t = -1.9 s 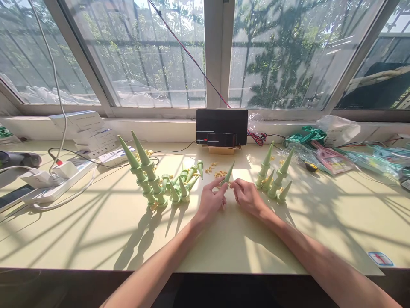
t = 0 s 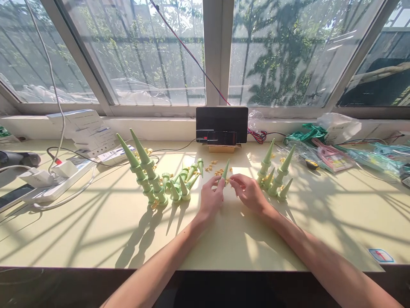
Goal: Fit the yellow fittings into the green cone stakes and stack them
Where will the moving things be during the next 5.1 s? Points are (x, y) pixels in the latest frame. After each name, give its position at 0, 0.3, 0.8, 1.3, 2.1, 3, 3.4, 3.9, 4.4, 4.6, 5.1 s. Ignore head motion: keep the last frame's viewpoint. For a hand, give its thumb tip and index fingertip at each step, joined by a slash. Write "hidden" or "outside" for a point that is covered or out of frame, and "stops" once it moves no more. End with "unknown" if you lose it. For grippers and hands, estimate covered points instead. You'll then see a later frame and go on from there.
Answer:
left hand: (225, 178)/(224, 178) (227, 178)/(227, 181) (230, 180)/(229, 180) (230, 182)/(228, 178) stops
right hand: (231, 181)/(230, 184) (234, 181)/(232, 187) (234, 181)/(235, 188) (232, 178)/(237, 188) (233, 181)/(237, 187) (231, 182)/(238, 191) (230, 183)/(232, 193) (231, 184)/(237, 195) stops

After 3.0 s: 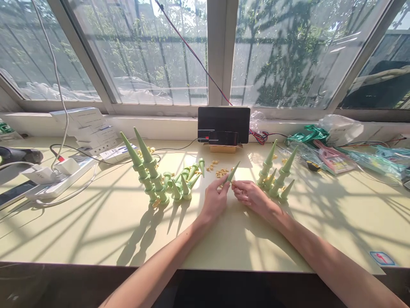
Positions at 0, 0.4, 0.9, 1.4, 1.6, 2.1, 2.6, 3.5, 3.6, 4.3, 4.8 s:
green cone stake: (231, 174) (230, 174) (230, 175) (232, 176) (232, 175) (231, 176) (230, 176) (218, 180) (218, 182) (219, 189) (218, 190)
small yellow fitting: (233, 183) (232, 184) (232, 184) (233, 186) (233, 186) (232, 185) (232, 185) (226, 182) (227, 182) (226, 188) (225, 193)
left hand: (231, 182)/(229, 174) (230, 183)/(229, 177) (230, 183)/(229, 178) (230, 184)/(229, 177) (231, 184)/(228, 177) (231, 184)/(229, 177) (230, 183)/(228, 177) (222, 182)/(218, 173) (221, 183)/(218, 173) (222, 186)/(220, 187) (242, 210)/(240, 218)
right hand: (232, 182)/(239, 191) (231, 183)/(233, 193) (232, 184)/(238, 195) (232, 183)/(235, 193) (231, 183)/(234, 193) (231, 183)/(237, 194) (231, 182)/(235, 192) (235, 178)/(235, 182) (235, 178)/(235, 181) (237, 181)/(234, 180) (237, 182)/(233, 178)

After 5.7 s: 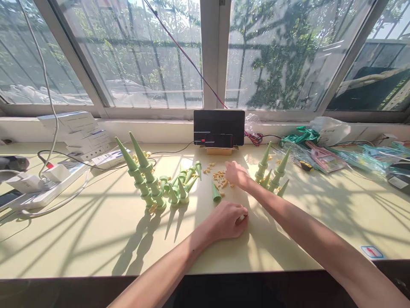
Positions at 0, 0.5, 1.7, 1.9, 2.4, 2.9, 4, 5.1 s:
left hand: (241, 219)/(238, 226) (242, 218)/(237, 225) (229, 193)/(234, 192) (228, 192)/(232, 191) (228, 190)/(230, 190) (227, 189)/(229, 189) (225, 184)/(226, 190) (224, 184)/(226, 189)
right hand: (230, 172)/(227, 171) (229, 176)/(226, 172) (231, 183)/(230, 180) (229, 183)/(230, 181) (227, 184)/(230, 183) (227, 183)/(230, 182) (230, 178)/(230, 186) (228, 180)/(227, 187)

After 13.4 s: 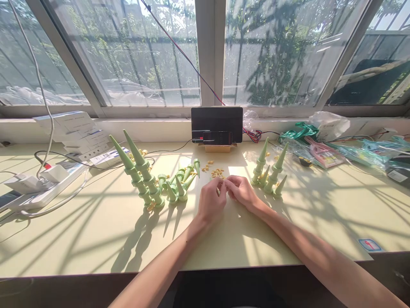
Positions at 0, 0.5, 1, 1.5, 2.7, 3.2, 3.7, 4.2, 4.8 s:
green cone stake: (216, 190) (216, 190) (216, 190) (217, 190) (215, 176) (218, 175) (216, 174) stops
small yellow fitting: (224, 180) (224, 179) (232, 174) (233, 173) (229, 178) (227, 179) stops
left hand: (225, 184)/(226, 190) (224, 182)/(225, 185) (216, 181)/(219, 182) (219, 189)/(217, 186) (218, 179)/(218, 179) (220, 180)/(218, 178) (220, 179)/(220, 180) (221, 179)/(219, 177) (221, 178)/(216, 177)
right hand: (224, 181)/(225, 190) (226, 179)/(229, 191) (233, 171)/(232, 177) (234, 170)/(233, 173) (230, 172)/(231, 182) (229, 173)/(229, 182) (226, 175)/(227, 182) (228, 174)/(228, 180) (225, 178)/(226, 182)

